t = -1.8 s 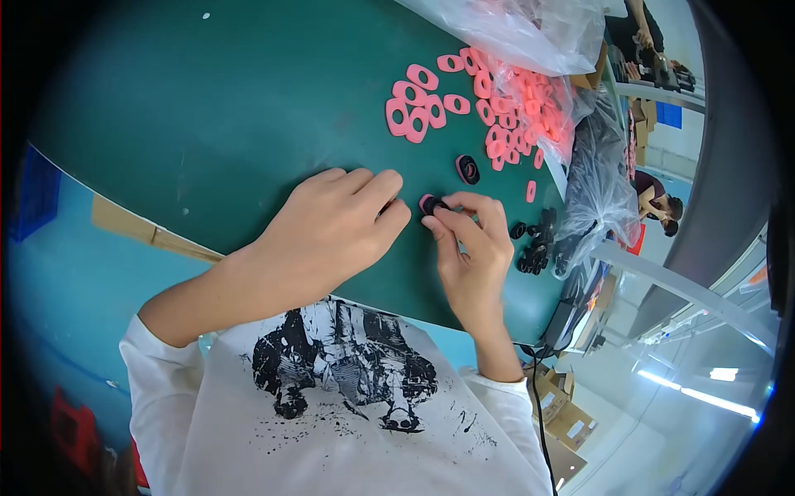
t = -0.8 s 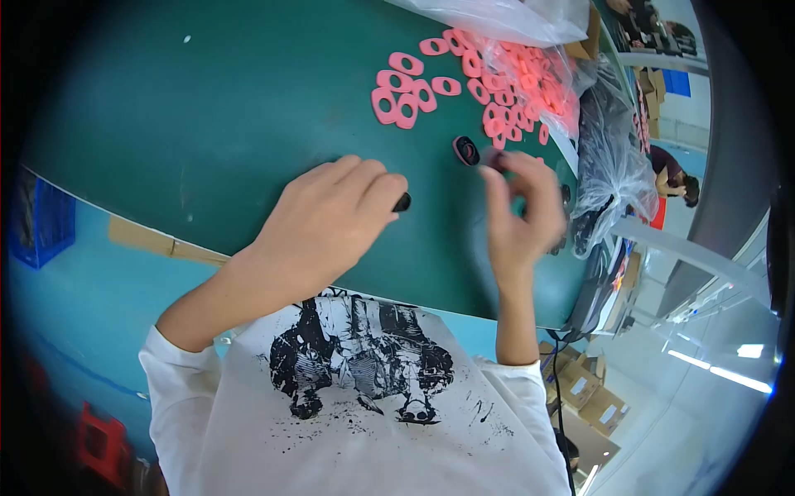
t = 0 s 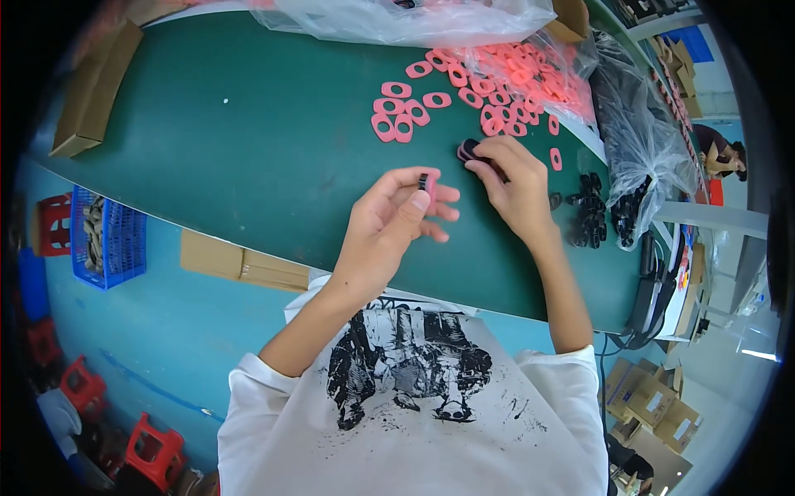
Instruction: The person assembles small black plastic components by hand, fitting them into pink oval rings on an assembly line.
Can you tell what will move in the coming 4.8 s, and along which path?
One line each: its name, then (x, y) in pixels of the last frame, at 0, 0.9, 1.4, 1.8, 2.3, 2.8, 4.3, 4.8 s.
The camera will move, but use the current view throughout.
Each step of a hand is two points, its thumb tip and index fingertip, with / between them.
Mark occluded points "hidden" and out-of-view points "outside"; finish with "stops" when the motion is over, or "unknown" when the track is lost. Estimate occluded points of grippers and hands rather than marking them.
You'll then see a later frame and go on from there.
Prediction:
black and pink assembled piece: (468, 149) (459, 295) (461, 233) hidden hidden hidden hidden hidden
black and pink assembled piece: (466, 154) (466, 300) (474, 242) hidden hidden hidden hidden hidden
pink oval ring: (555, 159) (555, 159) (555, 159) (555, 159) (555, 159) (529, 158) (491, 213) (491, 213)
small cluster of pink oval rings: (397, 113) (397, 113) (397, 113) (397, 113) (397, 113) (414, 116) (402, 176) (402, 176)
left hand: (427, 192)/(442, 174) (440, 293)/(466, 227) (448, 243)/(489, 195) outside (525, 209)/(547, 173) (408, 140)/(416, 80) (426, 94)/(435, 58) (472, 87)/(495, 62)
right hand: (475, 164)/(481, 152) (450, 323)/(457, 263) (487, 301)/(531, 215) (571, 215)/(605, 190) (552, 222)/(576, 188) (520, 185)/(519, 168) (539, 132)/(544, 114) (491, 111)/(504, 71)

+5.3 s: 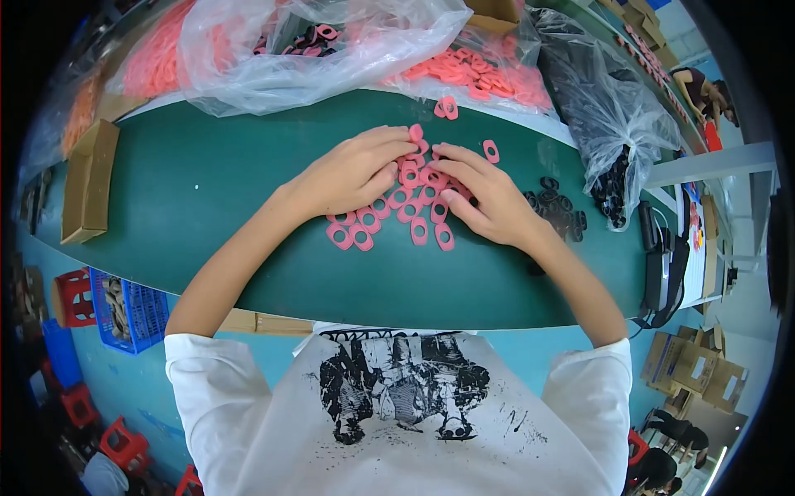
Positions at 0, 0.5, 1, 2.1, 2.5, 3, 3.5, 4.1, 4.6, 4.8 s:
bunch of pink oval rings: (420, 176) (423, 178) (423, 178) (423, 178) (416, 182) (433, 183) (418, 187) (422, 186) (443, 184) (443, 184)
pink oval ring: hidden hidden hidden (369, 138) (355, 140) (353, 135) stops
pink oval ring: hidden (374, 165) (374, 165) (374, 165) (374, 165) (374, 165) (374, 167) (330, 154) stops
pink oval ring: hidden hidden hidden hidden hidden hidden hidden hidden (443, 175) (476, 228)
left hand: (389, 162)/(412, 143) (399, 121)/(400, 108) (391, 129)/(384, 116) (369, 151)/(361, 134) (348, 148)/(352, 140) (341, 145)/(346, 136) (376, 172)/(377, 161) (327, 143)/(325, 144) (392, 211)/(398, 194) (396, 215)/(401, 198)
right hand: (450, 191)/(437, 164) (457, 128)/(459, 117) (453, 119)/(449, 105) (431, 142)/(424, 134) (425, 200)/(413, 177) (497, 133)/(498, 119) (416, 168)/(416, 156) (431, 169)/(434, 162) (460, 195)/(458, 182) (480, 241)/(482, 229)

